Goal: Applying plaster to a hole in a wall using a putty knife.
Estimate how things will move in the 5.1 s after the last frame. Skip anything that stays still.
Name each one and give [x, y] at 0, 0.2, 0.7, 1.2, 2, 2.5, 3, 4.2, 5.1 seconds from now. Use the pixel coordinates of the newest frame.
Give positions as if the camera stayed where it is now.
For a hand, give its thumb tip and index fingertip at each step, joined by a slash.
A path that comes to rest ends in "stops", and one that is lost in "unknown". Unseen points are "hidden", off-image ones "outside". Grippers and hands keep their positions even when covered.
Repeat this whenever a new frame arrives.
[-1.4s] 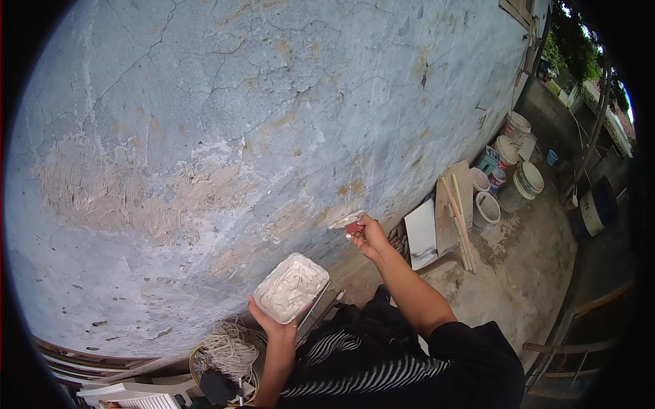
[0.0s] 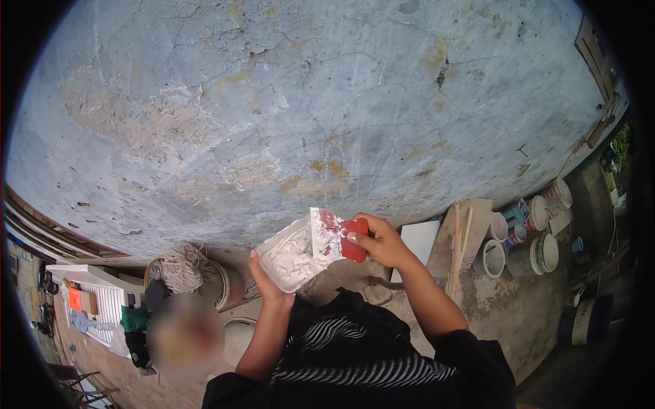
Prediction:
rectangular plastic tub of plaster: [292, 258] [296, 257] [298, 257] [282, 265] [270, 269] [279, 266] stops
red putty knife: [337, 236] [347, 231] [363, 230] [339, 208] [331, 190] [326, 192] [324, 193] [330, 190] [339, 199]
left hand: [251, 250]/[280, 236] [253, 255]/[281, 239] [251, 263]/[278, 245] [237, 273]/[264, 254] [228, 279]/[253, 258] [234, 273]/[260, 254] stops
right hand: [349, 238]/[347, 233] [360, 229]/[358, 227] [377, 228]/[371, 226] [357, 211]/[350, 212] [352, 189]/[341, 188] [345, 191]/[333, 189] [342, 194]/[331, 193] [349, 193]/[338, 187] [348, 199]/[346, 198]

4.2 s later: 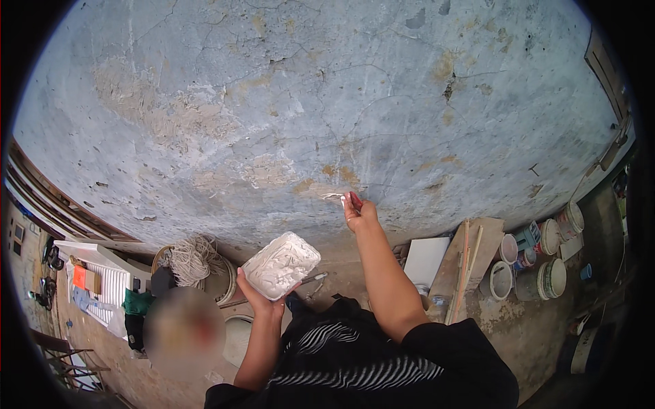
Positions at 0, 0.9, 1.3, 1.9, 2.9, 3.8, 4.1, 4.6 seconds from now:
red putty knife: [341, 196] [348, 206] [383, 200] [380, 188] [377, 186] [382, 188] [382, 210] [388, 215]
right hand: [360, 201]/[349, 194] [357, 206]/[356, 205] [393, 207]/[390, 204] [394, 189]/[388, 188] [395, 188]/[388, 187] [400, 193]/[394, 191] [391, 212]/[386, 212] [396, 218]/[392, 215]

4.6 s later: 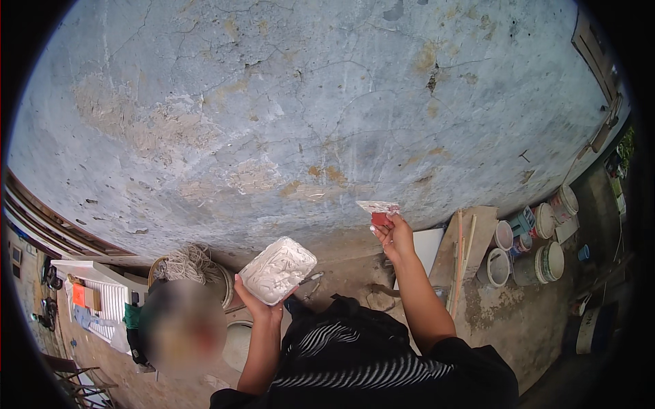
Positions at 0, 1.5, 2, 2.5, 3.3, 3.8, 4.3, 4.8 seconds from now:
rectangular plastic tub of plaster: [278, 271] hidden [294, 268] [293, 262] [292, 251] [288, 237] [293, 240] [293, 240]
red putty knife: [380, 212] [334, 175] [361, 216] [358, 227] [337, 241] [340, 263] [364, 213] [362, 222]
right hand: [388, 214]/[384, 211] [350, 180]/[340, 179] [373, 229]/[370, 221] [372, 236]/[370, 234] [364, 251]/[342, 250] [376, 266]/[349, 269] [383, 218]/[378, 213] [378, 220]/[375, 220]

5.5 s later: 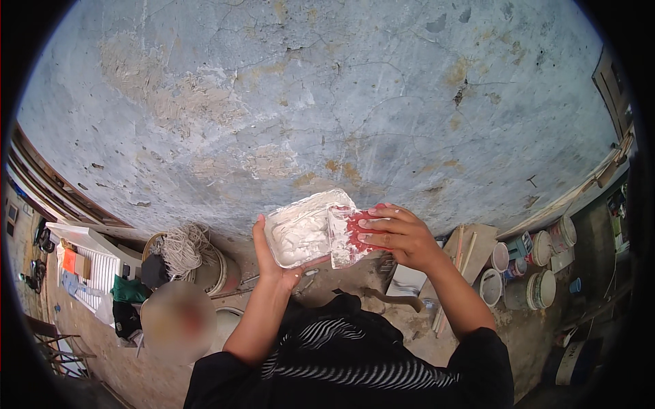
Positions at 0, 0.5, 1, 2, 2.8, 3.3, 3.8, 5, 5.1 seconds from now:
rectangular plastic tub of plaster: [308, 228] [310, 223] [309, 221] hidden [297, 242] [294, 245] [294, 246] [298, 249] [301, 250]
red putty knife: [354, 234] [360, 248] [391, 216] [371, 226] [387, 220] [382, 203] [384, 201] [382, 209] [374, 209]
right hand: [384, 241]/[363, 237] [390, 253]/[370, 252] [415, 227]/[407, 216] [386, 222]/[381, 221] [399, 226]/[396, 223] [393, 209]/[391, 208] [395, 205]/[394, 205] [393, 217]/[394, 214] [388, 223]/[389, 218]

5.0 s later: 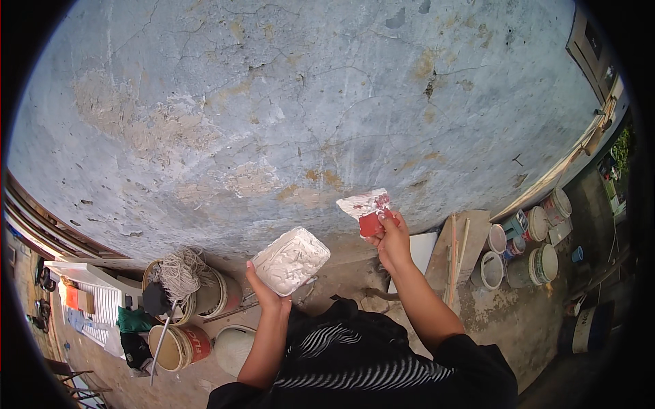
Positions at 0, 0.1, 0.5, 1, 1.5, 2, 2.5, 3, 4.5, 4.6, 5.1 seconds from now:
rectangular plastic tub of plaster: [291, 261] [293, 261] [293, 245] [276, 252] [267, 262] [275, 264] [286, 277] [273, 289] [297, 286] [304, 280] [341, 249]
red putty knife: [368, 211] [360, 212] [342, 268] [384, 207] [362, 206] [360, 224] [336, 246] [295, 299] [357, 261] [372, 244] [409, 211]
left hand: [248, 263]/[272, 249] [250, 259]/[275, 247] [246, 244]/[276, 231] [233, 258]/[259, 242] [224, 269]/[249, 253] [231, 268]/[257, 253] [237, 279]/[263, 261] [232, 287]/[262, 274] [242, 290]/[278, 262] [245, 285]/[281, 258] [282, 250]/[322, 225]
right hand: [380, 217]/[381, 214] [375, 224]/[376, 219] [369, 269]/[353, 268] [394, 217]/[395, 212] [369, 213]/[371, 209] [369, 233]/[367, 230] [345, 252]/[344, 249] [310, 317]/[302, 309] [375, 251]/[372, 256] [390, 238]/[387, 242] [427, 238]/[416, 232]

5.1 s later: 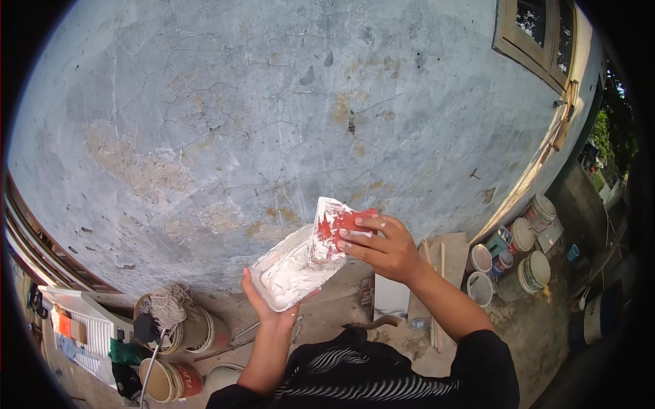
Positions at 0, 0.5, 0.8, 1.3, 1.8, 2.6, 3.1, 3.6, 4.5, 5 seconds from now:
rectangular plastic tub of plaster: [295, 270] [296, 243] [297, 234] [291, 246] [271, 273] [261, 272] [255, 257] [252, 253] [245, 250] [244, 255]
red putty knife: [339, 229] [351, 229] [347, 245] [398, 182] [388, 123] [371, 115] [383, 114] [388, 119] [381, 124] [393, 127]
left hand: [243, 269]/[279, 251] [249, 248]/[284, 231] [250, 244]/[279, 224] [242, 259]/[272, 236] [228, 289]/[254, 262] [219, 290]/[243, 265] [210, 267]/[236, 247] [206, 257]/[234, 240] [199, 255]/[226, 240] [199, 258]/[227, 242]
right hand: [360, 251]/[345, 245] [371, 249]/[357, 247] [370, 265]/[356, 261] [411, 193]/[409, 187] [399, 134]/[399, 125] [391, 128]/[388, 118] [401, 130]/[401, 120] [405, 135]/[404, 125] [397, 137]/[400, 130] [407, 140]/[409, 132]

